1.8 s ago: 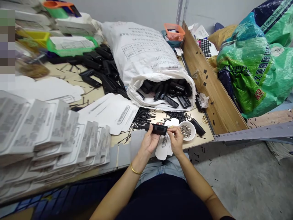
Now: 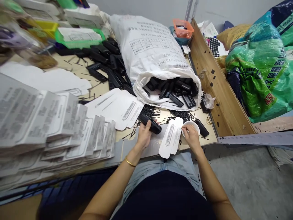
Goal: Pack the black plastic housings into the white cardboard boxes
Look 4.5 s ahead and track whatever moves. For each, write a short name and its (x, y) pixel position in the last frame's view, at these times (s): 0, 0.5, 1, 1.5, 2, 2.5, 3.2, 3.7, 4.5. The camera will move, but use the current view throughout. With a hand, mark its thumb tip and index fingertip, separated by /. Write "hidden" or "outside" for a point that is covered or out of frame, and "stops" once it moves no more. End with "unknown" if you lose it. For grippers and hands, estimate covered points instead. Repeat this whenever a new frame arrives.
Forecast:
black plastic housing: (150, 123) (155, 120) (163, 129) (148, 142) (162, 130) (148, 124) (162, 112) (157, 114) (157, 114)
white cardboard box: (170, 138) (170, 138) (170, 138) (170, 138) (170, 138) (170, 138) (170, 138) (171, 138) (161, 136)
left hand: (153, 122)/(152, 119) (154, 115)/(158, 116) (157, 130)/(161, 131) (126, 133)/(132, 128) (139, 130)/(148, 128) (151, 130)/(145, 123) (162, 115)/(160, 109) (175, 136)/(169, 122) (164, 125)/(163, 117)
right hand: (184, 129)/(182, 130) (175, 123)/(175, 117) (170, 121)/(171, 119) (152, 138)/(156, 137) (172, 119)/(172, 120) (182, 125)/(182, 123) (187, 128)/(184, 128) (180, 127)/(179, 123) (168, 119)/(167, 116)

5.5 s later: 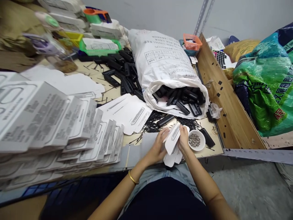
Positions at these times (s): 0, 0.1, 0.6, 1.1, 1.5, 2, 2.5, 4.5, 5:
black plastic housing: (165, 120) (165, 120) (172, 116) hidden hidden hidden hidden hidden hidden
white cardboard box: (172, 139) (167, 146) (157, 132) (157, 132) (161, 134) (160, 135) (160, 139) outside outside
left hand: (170, 144)/(167, 129) (169, 148)/(166, 134) (159, 137)/(155, 125) (160, 136)/(155, 123) (162, 136)/(161, 121) (166, 140)/(159, 127) (164, 141)/(159, 129) (68, 103)/(45, 91) (60, 104)/(40, 95)

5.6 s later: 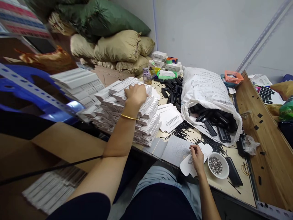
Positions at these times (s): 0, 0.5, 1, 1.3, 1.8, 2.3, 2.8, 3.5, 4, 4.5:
black plastic housing: hidden hidden hidden (202, 114) (201, 129) (195, 137) (193, 137) (179, 134) (188, 128) (187, 128)
white cardboard box: (191, 159) (191, 159) (191, 159) (191, 159) (191, 159) (191, 159) (191, 159) (191, 159) (191, 159) (192, 152)
left hand: (147, 95)/(143, 91) (183, 115)/(183, 107) unknown
right hand: (192, 148)/(191, 146) (211, 149)/(209, 148) (210, 160)/(207, 158) (213, 158)/(208, 156) (213, 151)/(213, 150) (207, 146)/(206, 146) (205, 146)/(204, 147) (213, 151)/(211, 151) (203, 156)/(206, 148) (205, 139)/(208, 140)

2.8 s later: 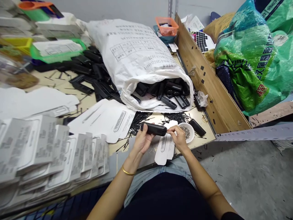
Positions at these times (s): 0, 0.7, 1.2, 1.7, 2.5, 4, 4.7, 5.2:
black plastic housing: (154, 129) (130, 144) (143, 122) (143, 123) (143, 123) (143, 123) (155, 140) (151, 129)
white cardboard box: (163, 145) (163, 145) (163, 145) (159, 145) (157, 153) (159, 143) (154, 130) (149, 136)
left hand: (146, 124)/(150, 122) (145, 141)/(144, 135) (151, 123)/(143, 114) (162, 137)/(168, 134) (162, 149)/(168, 142) (157, 149)/(151, 133) (151, 139)/(146, 124) (149, 140)/(147, 127)
right hand: (168, 131)/(167, 133) (178, 130)/(176, 131) (174, 134)/(173, 126) (165, 124)/(169, 122) (161, 140)/(166, 137) (164, 123)/(162, 124) (155, 132)/(157, 135) (153, 119)/(155, 119)

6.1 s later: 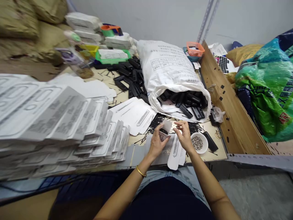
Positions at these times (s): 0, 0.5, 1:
white cardboard box: (164, 131) (166, 137) (168, 137)
right hand: (173, 129)/(173, 125) (169, 133)/(167, 130) (171, 135)/(170, 129)

